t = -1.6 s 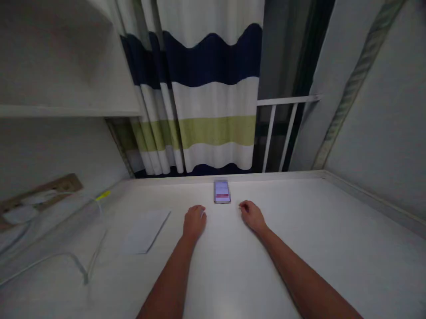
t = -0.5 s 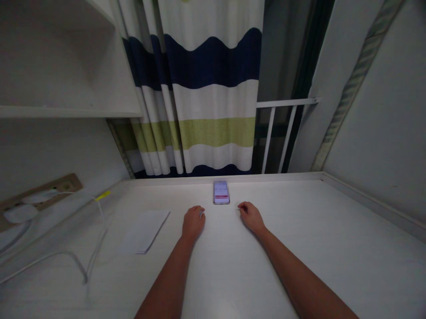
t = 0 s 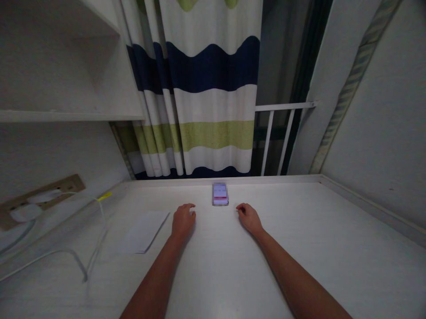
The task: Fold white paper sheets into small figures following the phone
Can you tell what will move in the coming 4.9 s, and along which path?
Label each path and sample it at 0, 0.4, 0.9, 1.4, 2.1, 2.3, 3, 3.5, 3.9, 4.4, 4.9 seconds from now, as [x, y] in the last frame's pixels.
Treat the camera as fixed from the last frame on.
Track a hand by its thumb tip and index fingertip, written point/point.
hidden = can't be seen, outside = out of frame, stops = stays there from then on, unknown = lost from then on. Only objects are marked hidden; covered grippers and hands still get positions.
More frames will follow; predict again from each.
white paper sheet: [144, 232] [144, 232] [150, 232] [192, 209] [216, 217] [221, 219] [221, 221] [215, 236] [224, 229] [220, 224] [231, 242]
left hand: [192, 212]/[194, 206] [165, 223]/[161, 217] [154, 220]/[155, 224] [179, 198]/[181, 197] [206, 210]/[205, 211] [210, 214]/[209, 215] [212, 217]/[211, 215] [206, 215]/[209, 210] [207, 203]/[215, 203] [217, 213]/[212, 206] [225, 221]/[219, 210]
right hand: [241, 210]/[237, 209] [241, 211]/[237, 209] [241, 211]/[237, 209] [240, 210]/[237, 208] [228, 217]/[230, 216] [231, 216]/[233, 216] [229, 215]/[231, 209] [228, 214]/[223, 211] [236, 208]/[230, 202] [233, 217]/[231, 213] [234, 220]/[232, 218]

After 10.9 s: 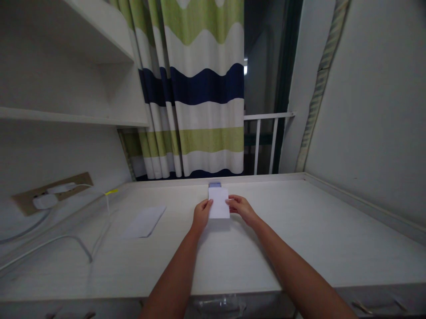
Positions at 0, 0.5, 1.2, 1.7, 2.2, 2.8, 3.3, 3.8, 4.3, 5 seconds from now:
white paper sheet: [219, 203] [221, 204] [221, 204] [223, 213] [222, 211] [222, 212] [223, 213] stops
left hand: [213, 201]/[214, 207] [215, 201]/[216, 198] [217, 206]/[218, 201] [221, 207]/[219, 205] [218, 204]/[218, 204] [218, 203]/[219, 203] [218, 204]/[218, 205] [218, 204]/[219, 207] [220, 205]/[220, 208] [220, 205]/[220, 212]

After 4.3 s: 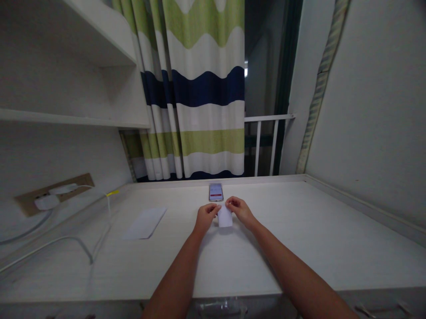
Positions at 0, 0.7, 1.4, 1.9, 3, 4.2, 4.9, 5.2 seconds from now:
left hand: [221, 207]/[221, 210] [221, 207]/[221, 213] [223, 208]/[221, 216] [223, 210]/[222, 215] [220, 206]/[218, 205] [225, 210]/[219, 207] [226, 215]/[222, 206] [217, 215]/[219, 205]

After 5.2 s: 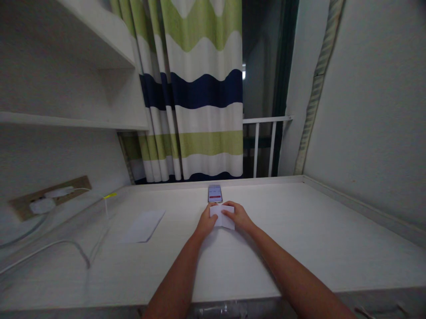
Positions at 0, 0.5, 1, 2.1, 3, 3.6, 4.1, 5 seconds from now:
white paper sheet: [222, 216] [220, 217] [220, 218] [218, 220] [216, 220] [213, 221] [212, 221] [215, 219]
left hand: [216, 217]/[218, 207] [220, 210]/[214, 204] [219, 209]/[218, 207] [215, 208]/[215, 210] [212, 207]/[212, 211] [211, 206]/[211, 210] stops
right hand: [222, 211]/[221, 208] [221, 211]/[220, 209] [221, 211]/[221, 208] [222, 211]/[221, 211] [221, 209]/[217, 207] [223, 217]/[212, 212] [223, 220]/[212, 212] [218, 215]/[220, 212]

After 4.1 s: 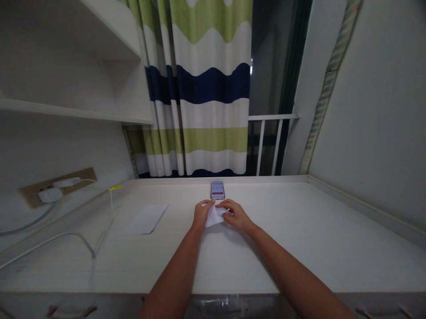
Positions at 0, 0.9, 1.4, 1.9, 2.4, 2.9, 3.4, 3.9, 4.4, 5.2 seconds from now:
white paper sheet: [215, 216] [218, 214] [218, 213] [219, 213] [221, 211] [220, 205] [223, 208] [223, 209] [225, 212] [219, 206]
left hand: [216, 201]/[214, 203] [218, 200]/[218, 202] [219, 199]/[219, 200] [216, 196]/[215, 193] [218, 196]/[218, 190] [225, 206]/[222, 200] [226, 211]/[224, 203] [228, 212]/[226, 204] [228, 214]/[227, 204] [222, 205]/[217, 200]
right hand: [226, 216]/[215, 208] [221, 210]/[223, 207] [222, 208]/[224, 207] [222, 207]/[225, 205] [224, 205]/[227, 203] [224, 205]/[226, 202] [226, 201]/[226, 204] stops

